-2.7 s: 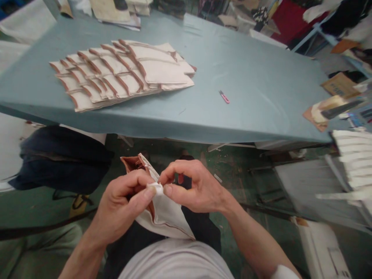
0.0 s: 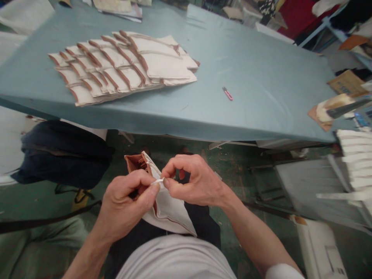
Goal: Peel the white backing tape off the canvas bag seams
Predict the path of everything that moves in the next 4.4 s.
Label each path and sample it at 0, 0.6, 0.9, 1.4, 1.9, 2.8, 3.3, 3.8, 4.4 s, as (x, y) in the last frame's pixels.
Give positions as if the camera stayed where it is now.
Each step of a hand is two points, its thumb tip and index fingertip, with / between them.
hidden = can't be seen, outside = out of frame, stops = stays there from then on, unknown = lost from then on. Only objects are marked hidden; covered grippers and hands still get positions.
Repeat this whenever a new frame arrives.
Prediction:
white backing tape strip: (160, 184) (161, 188) (159, 192) (162, 195) (162, 195) (161, 184) (160, 187) (170, 185) (168, 180)
left hand: (155, 183)/(157, 199) (157, 187)/(153, 205) (158, 184)/(151, 198) (160, 189)/(151, 202) (160, 189)/(154, 203) (159, 186)/(159, 202) (158, 191)/(162, 203) (158, 190)/(164, 196) (159, 185)/(163, 192)
right hand: (166, 180)/(164, 186) (167, 185)/(166, 189) (155, 193)/(164, 190) (162, 193)/(164, 192) (157, 203)/(166, 193) (160, 183)/(163, 183) (161, 183)/(156, 179) (154, 195)/(166, 187) (161, 177)/(166, 179)

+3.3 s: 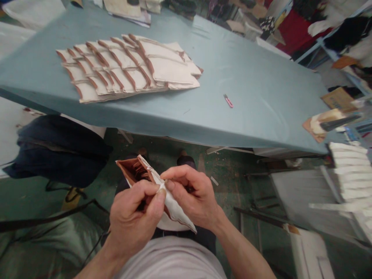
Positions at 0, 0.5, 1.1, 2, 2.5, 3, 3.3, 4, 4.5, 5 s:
cream canvas bag with brown lining: (163, 203) (162, 208) (163, 202) (163, 197) (161, 190) (151, 192) (152, 192) (162, 194) (158, 193) (157, 192)
white backing tape strip: (162, 188) (172, 186) (170, 181) (171, 183) (170, 183) (159, 193) (159, 192) (169, 185) (164, 181) (166, 179)
left hand: (159, 192)/(163, 204) (160, 191)/(165, 197) (160, 186)/(165, 193) (156, 191)/(169, 182) (160, 183)/(155, 180) (143, 202)/(144, 208) (148, 191)/(150, 202) (162, 180)/(166, 194) (156, 177)/(161, 188) (157, 178)/(156, 186)
right hand: (164, 183)/(158, 180) (158, 195)/(168, 188) (164, 178)/(168, 180) (173, 176)/(172, 182) (172, 177)/(174, 183) (158, 187)/(159, 192) (159, 186)/(161, 192) (165, 177)/(174, 184) (164, 175)/(169, 180) (163, 173)/(164, 177)

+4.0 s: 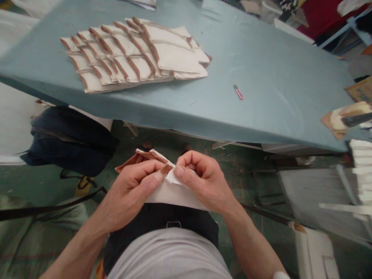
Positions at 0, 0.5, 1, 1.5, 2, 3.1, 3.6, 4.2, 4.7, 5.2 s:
cream canvas bag with brown lining: (165, 186) (161, 185) (161, 184) (158, 176) (155, 184) (161, 182) (161, 189) (159, 178) (158, 166) (155, 172)
white backing tape strip: (172, 177) (167, 173) (169, 171) (167, 177) (164, 180) (168, 177) (164, 183) (166, 180) (170, 182) (174, 192)
left hand: (165, 171)/(169, 186) (160, 169)/(165, 180) (160, 169)/(160, 178) (158, 176)/(158, 186) (152, 182)/(153, 191) (157, 176)/(161, 186) (160, 177)/(150, 193) (155, 174)/(151, 189) (152, 168)/(152, 182) (154, 175)/(156, 188)
right hand: (169, 169)/(178, 176) (167, 167)/(173, 172) (167, 165)/(168, 169) (164, 173)/(168, 176) (159, 175)/(163, 179) (162, 168)/(167, 178) (154, 172)/(162, 179) (154, 180)/(163, 188) (160, 177)/(160, 185) (170, 191)/(176, 198)

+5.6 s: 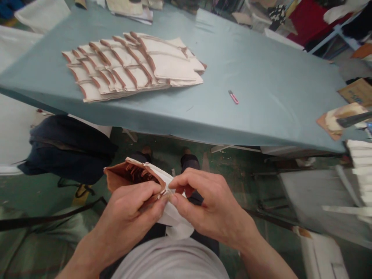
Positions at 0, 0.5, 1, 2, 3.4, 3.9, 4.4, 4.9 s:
cream canvas bag with brown lining: (154, 186) (156, 188) (155, 187) (155, 193) (153, 195) (155, 190) (157, 190) (154, 189)
white backing tape strip: (177, 217) (180, 219) (179, 219) (179, 227) (164, 211) (153, 206) (147, 205) (142, 207)
left hand: (162, 192)/(157, 211) (161, 192)/(158, 212) (161, 193)/(156, 213) (163, 202)/(155, 217) (156, 192)/(151, 204) (150, 193)/(148, 204) (146, 193)/(140, 203) (146, 192)/(131, 201)
right hand: (172, 195)/(170, 195) (175, 190)/(172, 196) (178, 190)/(176, 198) (174, 198)/(169, 208) (157, 200)/(170, 208) (157, 202)/(165, 212) (149, 202)/(155, 214) (144, 205)/(149, 213)

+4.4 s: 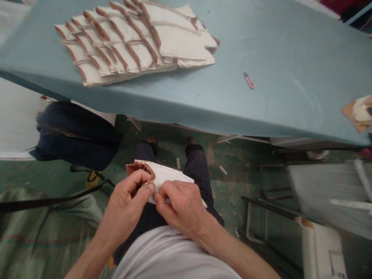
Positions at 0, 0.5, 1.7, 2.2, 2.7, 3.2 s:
cream canvas bag with brown lining: (164, 181) (161, 179) (160, 183) (158, 185) (149, 189) (157, 185)
white backing tape strip: (155, 195) (149, 196) (154, 193) (158, 192) (150, 210) (168, 199)
left hand: (153, 184)/(148, 193) (153, 182)/(138, 191) (135, 173)/(146, 192) (153, 183)/(146, 195) (132, 181)/(133, 203) (152, 190)/(146, 205)
right hand: (157, 193)/(163, 204) (151, 194)/(156, 202) (156, 188)/(165, 196) (159, 190)/(171, 198) (153, 207)/(169, 216) (164, 186)/(172, 192)

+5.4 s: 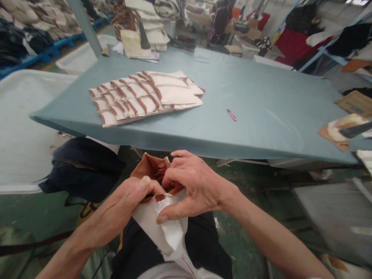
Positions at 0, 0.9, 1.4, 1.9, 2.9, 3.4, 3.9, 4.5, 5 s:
cream canvas bag with brown lining: (160, 205) (163, 204) (172, 207) (182, 205) (158, 211) (153, 205) (153, 210) (152, 212) (153, 213)
white backing tape strip: (171, 229) (165, 231) (169, 231) (175, 222) (149, 221) (150, 218) (151, 223) stops
right hand: (150, 226)/(168, 194) (168, 205)/(176, 208) (162, 196)/(179, 203) (180, 186)/(191, 196) (158, 186)/(162, 193) (154, 195)/(159, 192) (142, 200)/(158, 184) (153, 189)/(151, 189) (149, 196)/(147, 204)

